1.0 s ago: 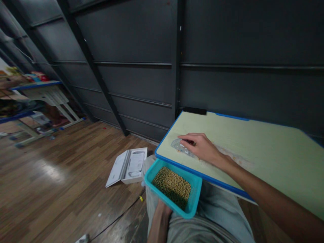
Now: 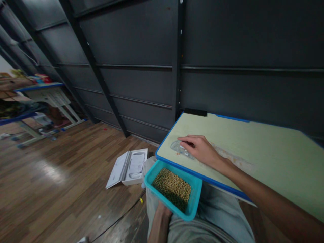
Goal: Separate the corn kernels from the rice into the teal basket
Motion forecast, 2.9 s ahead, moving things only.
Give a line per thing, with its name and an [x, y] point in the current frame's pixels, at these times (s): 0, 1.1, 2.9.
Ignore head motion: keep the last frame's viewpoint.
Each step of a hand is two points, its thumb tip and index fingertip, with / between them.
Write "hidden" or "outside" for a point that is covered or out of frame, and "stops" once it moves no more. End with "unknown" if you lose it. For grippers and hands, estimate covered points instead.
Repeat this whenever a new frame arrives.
clear plastic protractor: [181, 148] [177, 154] [176, 155]
right hand: [182, 143]/[176, 141] [178, 149]/[171, 146] [177, 151]/[170, 148]

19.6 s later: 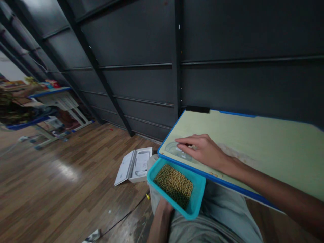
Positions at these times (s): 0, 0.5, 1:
clear plastic protractor: [178, 151] [175, 151] [214, 166]
right hand: [180, 147]/[174, 143] [175, 148]/[168, 146] [220, 162]/[211, 158]

